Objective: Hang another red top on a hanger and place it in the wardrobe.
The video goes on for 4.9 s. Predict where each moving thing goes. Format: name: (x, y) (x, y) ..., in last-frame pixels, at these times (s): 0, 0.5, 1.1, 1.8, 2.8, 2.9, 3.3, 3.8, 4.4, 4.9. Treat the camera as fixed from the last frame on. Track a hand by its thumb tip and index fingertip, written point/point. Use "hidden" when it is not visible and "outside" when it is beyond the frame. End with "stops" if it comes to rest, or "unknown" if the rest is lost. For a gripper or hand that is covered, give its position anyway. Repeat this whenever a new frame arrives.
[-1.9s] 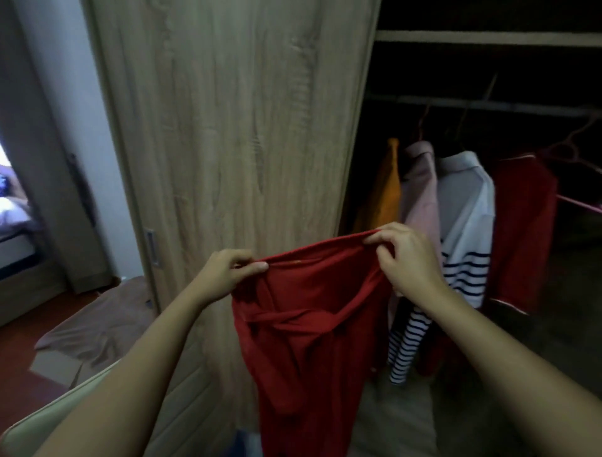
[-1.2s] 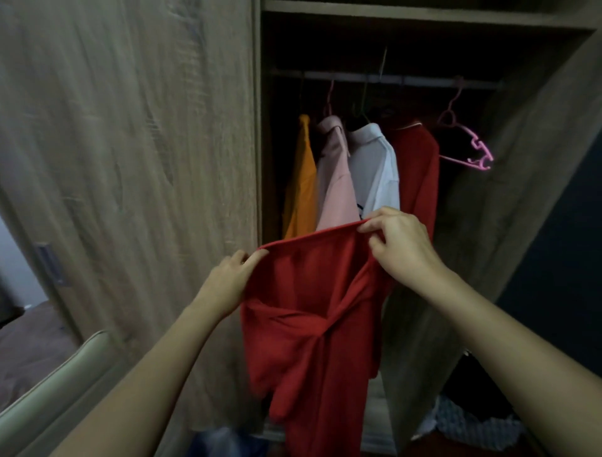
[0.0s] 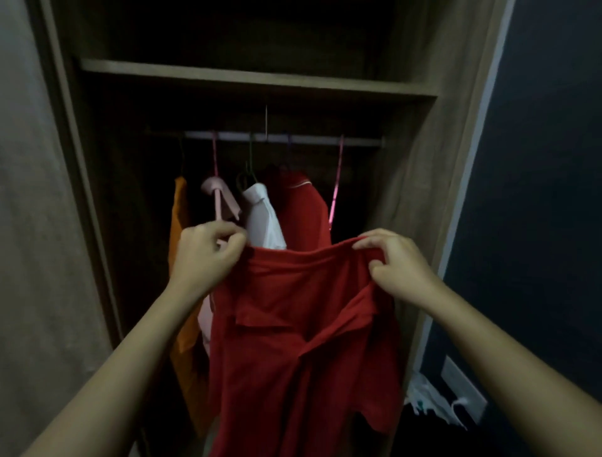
red polo shirt with yellow trim: (301, 358) (367, 327) (382, 304) (342, 425) outside outside outside outside outside outside
pink plastic hanger: (335, 198) (335, 198) (347, 189) (254, 266) (218, 352) (216, 349) (228, 326) (296, 365) (267, 363) (265, 374)
left hand: (237, 232)/(249, 238) (358, 179)/(337, 177) (352, 176)/(347, 179) (218, 273)/(225, 264) (156, 408)/(159, 378) outside/(218, 431) outside/(237, 431) outside/(204, 415) (221, 445)/(230, 387) (164, 433)/(167, 403)
right hand: (379, 264)/(352, 247) (372, 243)/(344, 232) (404, 243)/(374, 230) (361, 313)/(348, 289) (227, 309)/(273, 317) (218, 314)/(263, 318) (240, 298)/(275, 297) (316, 341)/(322, 319) (278, 349)/(303, 352) (279, 364)/(306, 360)

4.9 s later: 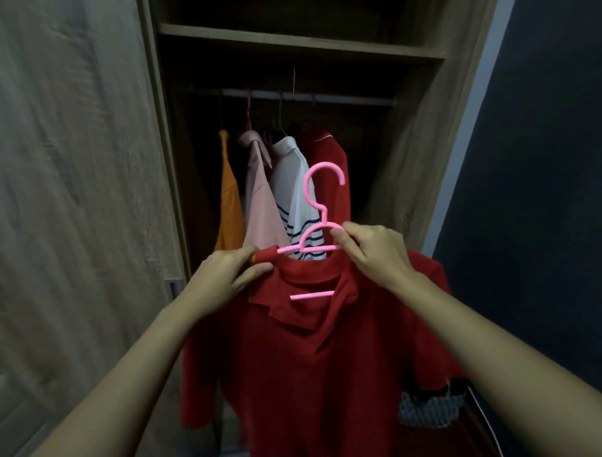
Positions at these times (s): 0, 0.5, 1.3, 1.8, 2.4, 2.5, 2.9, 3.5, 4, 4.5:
red polo shirt with yellow trim: (315, 363) (294, 345) (281, 329) (317, 321) (381, 282) (380, 263) (369, 233) (352, 229) (351, 236) (359, 225)
pink plastic hanger: (322, 248) (303, 218) (283, 201) (356, 194) (380, 165) (378, 153) (364, 133) (350, 135) stops
blue jeans: (306, 250) (381, 226) hidden hidden hidden hidden hidden hidden hidden hidden
left hand: (271, 266)/(257, 268) (231, 230)/(231, 244) (216, 220)/(195, 235) (328, 217)/(312, 226) (342, 166)/(338, 165) (351, 160)/(345, 150) (341, 156)/(338, 147) (344, 154)/(330, 134) (345, 190)/(338, 172) (343, 234)/(331, 221)
right hand: (336, 232)/(347, 241) (373, 216)/(365, 215) (398, 247)/(389, 218) (337, 186)/(326, 201) (383, 185)/(374, 168) (382, 173)/(374, 158) (377, 147)/(362, 137) (357, 148)/(353, 145) (377, 199)/(379, 198) (367, 234)/(380, 217)

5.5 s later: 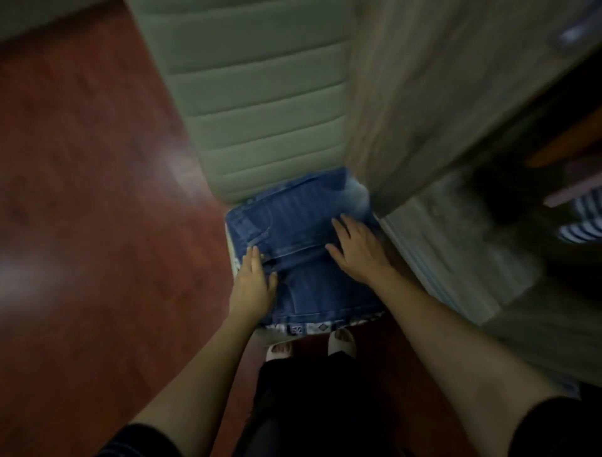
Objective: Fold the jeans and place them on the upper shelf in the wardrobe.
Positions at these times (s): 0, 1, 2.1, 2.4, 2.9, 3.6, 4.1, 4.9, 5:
left hand: (274, 270)/(252, 244) (271, 303)/(244, 283) (423, 175)/(415, 158) unknown
right hand: (328, 240)/(338, 214) (266, 218)/(261, 186) outside unknown

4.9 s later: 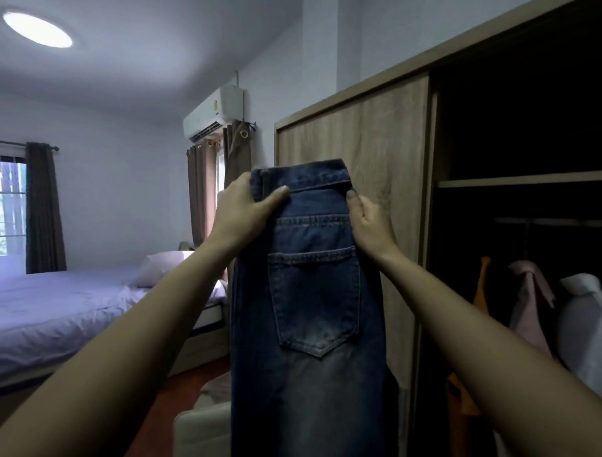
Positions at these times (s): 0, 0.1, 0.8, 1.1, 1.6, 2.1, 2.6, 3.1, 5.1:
blue jeans: (310, 320) (315, 319) (301, 340) (304, 341) (318, 375) outside outside outside hidden
left hand: (285, 185)/(272, 182) (287, 172)/(272, 164) (248, 169)/(232, 164) (251, 171)/(240, 165) (241, 197)/(254, 212) (278, 361)/(287, 373) (271, 364)/(277, 370) (251, 343)/(265, 344) unknown
right hand: (352, 187)/(342, 210) (363, 194)/(351, 201) (385, 351)/(365, 357) (362, 358)/(355, 339) (372, 337)/(356, 336) (390, 369)/(385, 382) (406, 374)/(388, 380) (377, 411)/(386, 356) unknown

